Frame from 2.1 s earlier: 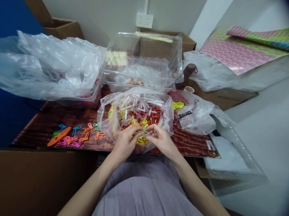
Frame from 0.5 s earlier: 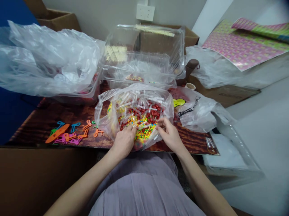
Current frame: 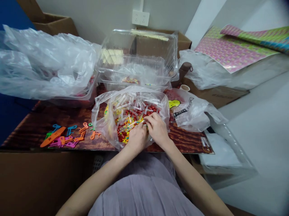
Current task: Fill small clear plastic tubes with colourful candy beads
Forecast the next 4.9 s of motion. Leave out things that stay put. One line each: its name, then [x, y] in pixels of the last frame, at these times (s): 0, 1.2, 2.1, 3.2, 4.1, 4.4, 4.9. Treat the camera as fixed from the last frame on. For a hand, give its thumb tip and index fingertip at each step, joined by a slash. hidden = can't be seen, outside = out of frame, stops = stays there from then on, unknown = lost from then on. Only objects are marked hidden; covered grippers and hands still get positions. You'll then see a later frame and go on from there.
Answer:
clear plastic candy tube: hidden [136, 135] [134, 136] [136, 134] [143, 100] [156, 71] hidden
left hand: [146, 131]/[145, 130] [137, 134]/[140, 128] [134, 135]/[137, 130] [138, 137]/[137, 135] [135, 124]/[137, 122] [130, 126]/[130, 126] [138, 131]/[139, 131]
right hand: [149, 122]/[144, 121] [147, 121]/[146, 122] [146, 120]/[145, 120] [137, 128]/[139, 128] [147, 96]/[150, 98] [158, 70]/[162, 69] [146, 125]/[147, 126]

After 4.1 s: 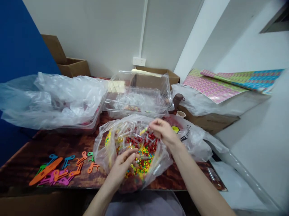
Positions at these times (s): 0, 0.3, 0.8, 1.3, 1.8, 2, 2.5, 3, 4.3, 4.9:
clear plastic candy tube: [144, 131] [154, 104] hidden hidden hidden hidden hidden hidden hidden hidden
empty clear plastic tube: hidden hidden hidden hidden [153, 180] [153, 180] [172, 172] [205, 173] stops
left hand: [137, 156]/[138, 153] [131, 158]/[131, 157] [139, 162]/[140, 162] [145, 160]/[143, 162] [137, 160]/[137, 161] [136, 161]/[137, 163] [144, 169]/[142, 168] [152, 210]/[154, 209] [121, 214]/[126, 208] [137, 168]/[133, 165]
right hand: [148, 127]/[150, 129] [155, 103]/[158, 102] [148, 156]/[149, 157] [148, 160]/[149, 155] [148, 157]/[149, 155] [147, 158]/[145, 151] [175, 168]/[175, 169] [196, 187]/[195, 188] [152, 182]/[147, 178] [144, 167]/[143, 165]

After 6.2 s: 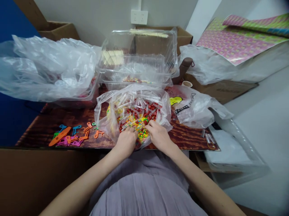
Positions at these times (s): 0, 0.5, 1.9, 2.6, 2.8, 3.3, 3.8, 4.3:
left hand: [134, 135]/[135, 137] [144, 131]/[145, 132] [132, 131]/[135, 126] [129, 132]/[134, 126] [129, 132]/[134, 125] [131, 132]/[134, 125] [129, 130]/[129, 128] [128, 131]/[127, 129]
right hand: [149, 129]/[146, 130] [152, 124]/[150, 124] [141, 130]/[136, 127] [139, 133]/[136, 133] [139, 132]/[136, 131] [137, 130]/[136, 127] [142, 131]/[139, 132] [138, 132]/[137, 134]

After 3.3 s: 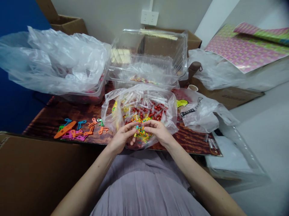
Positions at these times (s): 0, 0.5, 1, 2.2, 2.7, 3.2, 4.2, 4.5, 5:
clear plastic candy tube: [135, 134] [134, 131] [133, 132] [141, 129] [140, 127] [136, 127] [141, 130] [143, 131] [149, 134]
left hand: [138, 130]/[140, 124] [136, 128]/[135, 126] [135, 129]/[134, 127] [143, 130]/[143, 126] [144, 130]/[143, 126] [139, 127]/[139, 125] [144, 131]/[144, 128] [146, 132]/[145, 131] [151, 136]/[149, 142]
right hand: [143, 129]/[142, 126] [147, 130]/[144, 131] [142, 132]/[141, 134] [142, 128]/[142, 126] [144, 128]/[141, 126] [160, 128]/[158, 129] [155, 125]/[154, 124] [155, 124]/[153, 124] [151, 127]/[147, 129]

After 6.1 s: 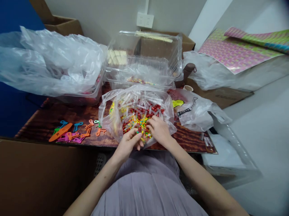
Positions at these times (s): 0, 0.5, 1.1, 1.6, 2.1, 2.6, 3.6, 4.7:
clear plastic candy tube: [140, 134] [137, 133] [140, 134] [144, 130] [167, 73] hidden hidden hidden
left hand: [144, 134]/[143, 136] [141, 131]/[140, 133] [142, 133]/[141, 138] [148, 129]/[145, 137] [137, 126]/[138, 125] [138, 133]/[138, 137] [145, 133]/[144, 137] [150, 132]/[150, 133]
right hand: [149, 124]/[147, 126] [147, 120]/[148, 121] [142, 128]/[145, 129] [144, 125]/[142, 124] [171, 69]/[167, 68] [161, 96]/[158, 97] [157, 132]/[154, 132] [159, 139]/[155, 136]

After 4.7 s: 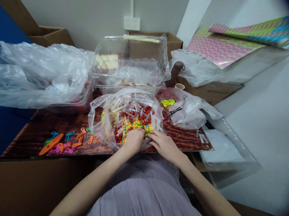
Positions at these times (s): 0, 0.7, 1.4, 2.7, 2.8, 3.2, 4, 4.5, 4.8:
clear plastic candy tube: hidden [136, 133] [125, 135] [133, 138] [134, 139] [141, 83] hidden hidden hidden
left hand: [143, 135]/[143, 136] [139, 130]/[138, 130] [128, 135]/[128, 132] [134, 140]/[135, 140] [135, 140]/[136, 141] [125, 126]/[128, 123] [127, 133]/[129, 134] [131, 134]/[133, 134] [133, 131]/[135, 124]
right hand: [152, 142]/[147, 139] [149, 136]/[147, 137] [142, 134]/[141, 135] [132, 135]/[137, 134] [132, 136]/[137, 135] [144, 81]/[147, 83] [145, 131]/[146, 135] [144, 137]/[143, 139] [142, 134]/[138, 129]

